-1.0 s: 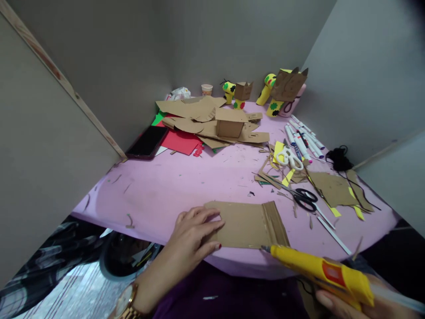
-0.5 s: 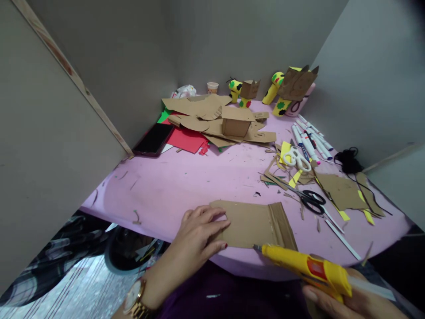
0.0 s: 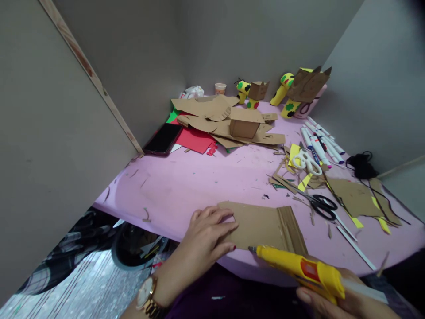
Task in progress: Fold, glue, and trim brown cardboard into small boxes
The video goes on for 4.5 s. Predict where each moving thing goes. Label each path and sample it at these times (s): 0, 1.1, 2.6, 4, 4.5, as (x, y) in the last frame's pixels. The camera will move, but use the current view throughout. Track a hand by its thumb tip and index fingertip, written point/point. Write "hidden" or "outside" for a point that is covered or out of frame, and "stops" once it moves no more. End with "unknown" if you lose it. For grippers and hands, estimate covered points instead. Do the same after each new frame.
yellow hot glue gun: (305, 269) (293, 261) (281, 227) (278, 217) (277, 219)
right hand: (295, 288)/(283, 279) (284, 276)/(284, 282) (277, 239)/(274, 249) (270, 230)/(272, 238) (270, 231)/(278, 248)

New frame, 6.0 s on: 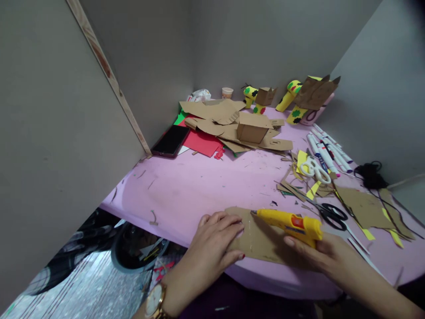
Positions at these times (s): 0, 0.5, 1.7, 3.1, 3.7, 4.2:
yellow hot glue gun: (295, 222) (312, 223) (304, 224) (308, 227) (311, 228) (343, 236)
left hand: (245, 258)/(245, 229) (242, 256)/(245, 229) (242, 254)/(245, 229) (241, 254)/(246, 228) (241, 253)/(245, 229) (237, 247)/(244, 226)
right hand: (283, 236)/(277, 235) (302, 241)/(297, 246) (295, 237)/(292, 246) (302, 242)/(309, 259) (304, 243)/(309, 257) (332, 251)/(337, 267)

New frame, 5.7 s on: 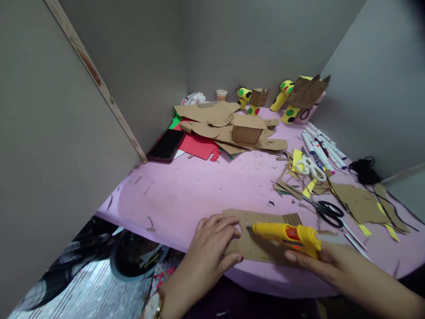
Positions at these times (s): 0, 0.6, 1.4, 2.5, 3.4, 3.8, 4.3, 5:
yellow hot glue gun: (290, 234) (293, 244) (297, 252) (293, 242) (287, 228) (287, 218) (288, 231) (308, 265)
right hand: (284, 252)/(278, 255) (289, 262)/(301, 282) (294, 272)/(297, 282) (287, 262)/(285, 270) (279, 245)/(278, 254) (277, 232)/(272, 237) (281, 247)/(286, 267) (302, 289)/(289, 278)

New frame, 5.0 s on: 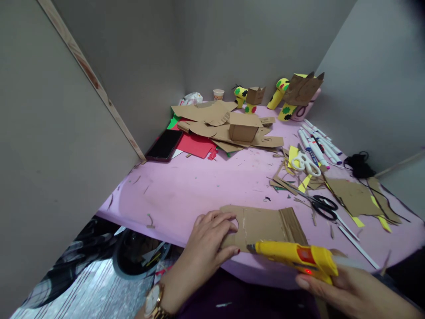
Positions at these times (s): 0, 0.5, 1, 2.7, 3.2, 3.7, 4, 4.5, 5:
yellow hot glue gun: (301, 255) (297, 258) (298, 261) (302, 263) (318, 265) (334, 267) (343, 269) (339, 272) (335, 273)
left hand: (237, 251)/(238, 236) (238, 253)/(238, 236) (238, 255)/(238, 236) (239, 253)/(238, 235) (237, 251)/(237, 236) (236, 246)/(237, 234) (235, 244)/(237, 233) stops
right hand: (295, 277)/(283, 268) (290, 278)/(287, 283) (290, 280)/(290, 285) (293, 285)/(295, 289) unknown

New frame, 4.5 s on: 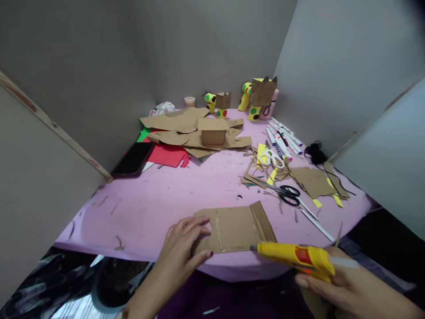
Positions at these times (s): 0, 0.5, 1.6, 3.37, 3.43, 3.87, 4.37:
yellow hot glue gun: (299, 256) (296, 258) (288, 255) (308, 241) (305, 241) (303, 239) (280, 214)
right hand: (296, 275)/(288, 263) (292, 276)/(287, 264) (286, 277)/(279, 268) (300, 260)/(300, 268) (298, 260)/(303, 275) (296, 258)/(293, 266) (275, 227)/(276, 238)

